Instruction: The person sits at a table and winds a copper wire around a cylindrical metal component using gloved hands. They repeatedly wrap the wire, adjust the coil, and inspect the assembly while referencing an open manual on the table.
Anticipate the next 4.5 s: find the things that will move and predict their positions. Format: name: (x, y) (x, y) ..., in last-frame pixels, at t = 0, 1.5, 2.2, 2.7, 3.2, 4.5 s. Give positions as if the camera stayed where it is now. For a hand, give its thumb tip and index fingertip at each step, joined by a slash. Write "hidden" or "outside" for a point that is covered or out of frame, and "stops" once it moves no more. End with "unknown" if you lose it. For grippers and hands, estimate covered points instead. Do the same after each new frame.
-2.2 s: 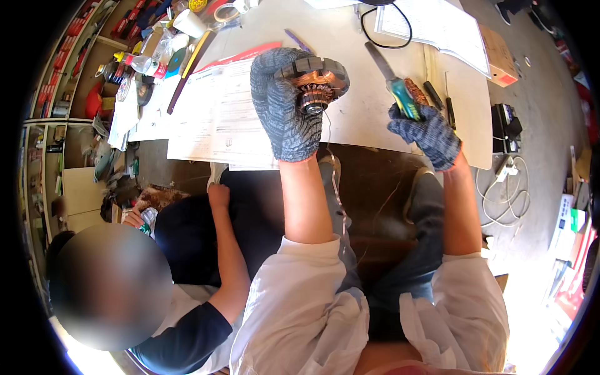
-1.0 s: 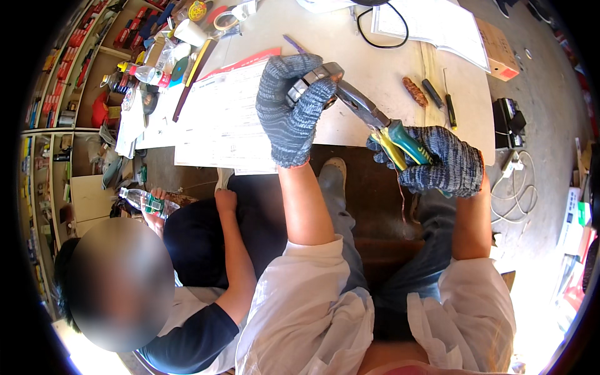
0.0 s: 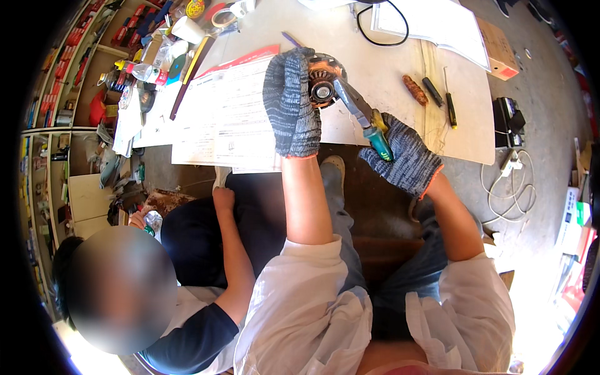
round metal motor armature: (323, 82) (341, 100) (337, 111) stops
pliers with green and yellow handles: (367, 120) (390, 99) (388, 104) stops
left hand: (296, 60)/(303, 54) (335, 68)/(329, 72) (391, 91)/(387, 84) (437, 152)/(442, 150) (414, 169)/(405, 163) (394, 66)/(401, 44)
right hand: (366, 154)/(377, 121) (397, 102)/(403, 96) (416, 96)/(425, 93) (455, 72)/(452, 77) (547, 152)/(545, 144) (517, 98)/(511, 94)

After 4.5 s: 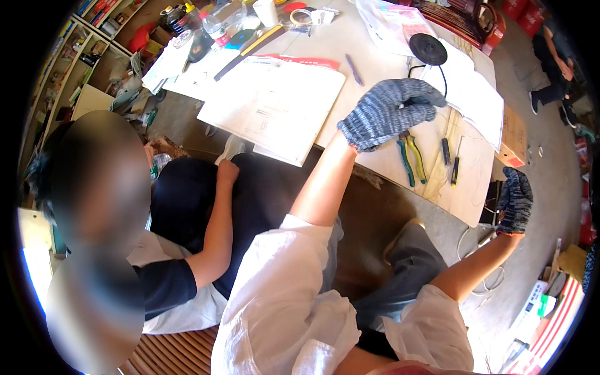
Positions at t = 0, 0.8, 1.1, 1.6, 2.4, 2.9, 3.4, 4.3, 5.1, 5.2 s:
wound bundle of copper wire: hidden hidden hidden hidden (486, 163) hidden hidden (473, 147) (470, 133) (478, 137)
left hand: (432, 115)/(442, 103) (394, 83)/(418, 92) (343, 60)/(363, 65) (338, 59)/(355, 58) (437, 172)/(442, 173) (447, 171)/(452, 171) (454, 178)/(461, 179) (460, 152)/(462, 145) (449, 137)/(454, 129) (453, 148)/(455, 143)
right hand: (511, 175)/(507, 171) (432, 169)/(427, 163) (422, 184)/(411, 176) (428, 206)/(421, 201) (480, 150)/(477, 142) (475, 150)/(470, 147) (485, 151)/(483, 148) (507, 161)/(495, 133) (467, 147)/(472, 131) (471, 149)/(480, 133)

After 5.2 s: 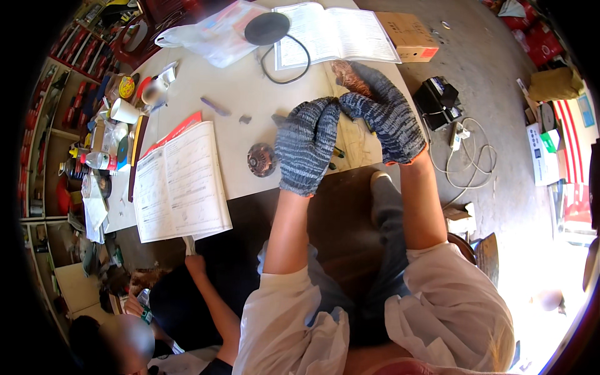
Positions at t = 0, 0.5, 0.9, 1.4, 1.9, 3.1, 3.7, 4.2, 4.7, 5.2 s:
wound bundle of copper wire: (350, 79) (355, 75) (358, 83) (369, 83) (365, 85) (353, 78) (329, 86) (354, 99) (342, 94) (355, 105)
left hand: (332, 113)/(332, 105) (331, 117)/(336, 108) (338, 122)/(339, 112) (341, 125)/(344, 115) (331, 122)/(337, 112) (326, 117)/(329, 108) (323, 114)/(320, 103) (339, 124)/(343, 114) (337, 122)/(339, 112) (339, 132)/(347, 126)
right hand: (350, 100)/(349, 73) (359, 92)/(357, 73) (364, 101)/(359, 76) (353, 94)/(360, 82) (352, 96)/(358, 79) (351, 102)/(346, 72) (344, 101)/(332, 82) (355, 101)/(347, 90) (344, 104)/(337, 93) (352, 121)/(344, 98)

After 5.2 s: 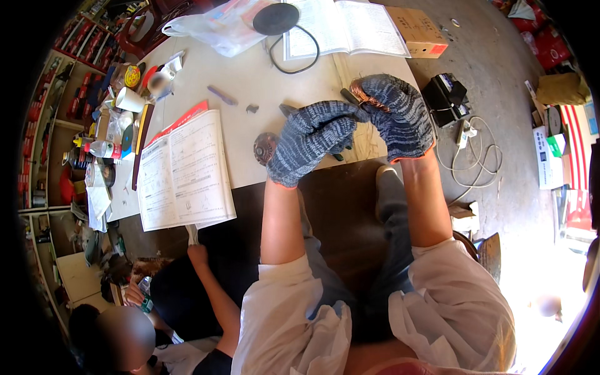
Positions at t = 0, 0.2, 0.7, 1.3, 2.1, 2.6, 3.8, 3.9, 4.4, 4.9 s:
wound bundle of copper wire: (366, 96) (365, 93) (362, 79) (355, 84) (360, 85) (359, 83) (354, 99) (341, 121) (351, 99) (359, 81)
left hand: (350, 121)/(358, 116) (350, 114)/(358, 113) (330, 108)/(332, 96) (336, 104)/(339, 98) (341, 108)/(346, 97) (341, 105)/(346, 95) (323, 114)/(329, 108) (315, 110)/(321, 106) (331, 102)/(330, 99) (349, 113)/(351, 106)
right hand: (363, 111)/(356, 88) (361, 105)/(355, 83) (373, 91)/(369, 68) (350, 87)/(358, 60) (350, 98)/(357, 73) (349, 98)/(356, 68) (364, 101)/(360, 83) (353, 128)/(341, 106) (349, 97)/(349, 94) (366, 91)/(359, 72)

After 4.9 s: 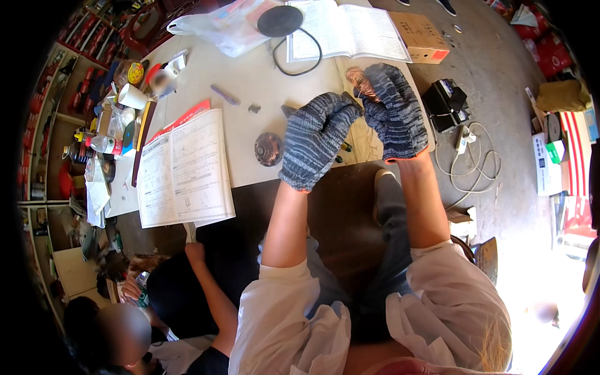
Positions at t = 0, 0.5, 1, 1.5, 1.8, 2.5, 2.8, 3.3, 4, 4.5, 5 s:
wound bundle of copper wire: (362, 83) (357, 86) (359, 126) (365, 98) (377, 99) (380, 91) (371, 101) (353, 125) (378, 121) (374, 100) (364, 123)
left hand: (351, 115)/(353, 108) (352, 121)/(356, 113) (329, 111)/(334, 108) (359, 119)/(362, 113) (355, 115)/(357, 109) (363, 118)/(367, 115) (351, 107)/(351, 98) (338, 112)/(334, 105) (349, 107)/(349, 104) (361, 121)/(364, 121) (347, 123)/(354, 100)
right hand: (368, 94)/(362, 75) (362, 96)/(367, 73) (356, 123)/(348, 92) (374, 87)/(381, 73) (364, 108)/(367, 78) (366, 103)/(377, 75) (361, 113)/(366, 79) (360, 107)/(351, 93) (368, 114)/(354, 87) (359, 111)/(360, 72) (344, 129)/(335, 101)

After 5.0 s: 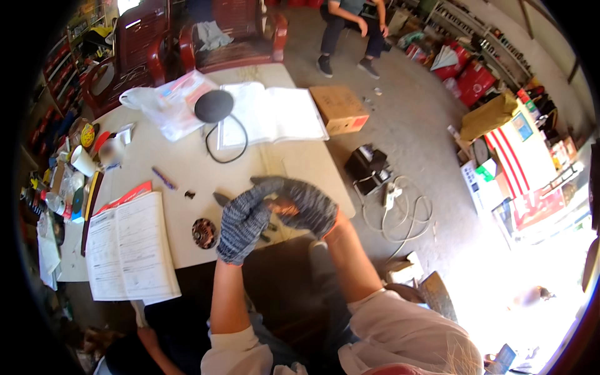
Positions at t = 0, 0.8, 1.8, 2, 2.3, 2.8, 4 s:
wound bundle of copper wire: (283, 206) (255, 186) (268, 211) (275, 187) (285, 172) (285, 226) (280, 218)
left hand: (269, 208)/(273, 187) (242, 185)/(245, 176) (248, 194)/(252, 190) (252, 191)/(256, 187) (264, 199)/(271, 200) (253, 198)/(257, 192) (246, 188)/(254, 186)
right hand: (267, 213)/(258, 189) (263, 206)/(259, 173) (287, 203)/(271, 188) (287, 188)/(280, 178) (288, 174)/(284, 171) (301, 218)/(284, 203) (294, 217)/(281, 204)

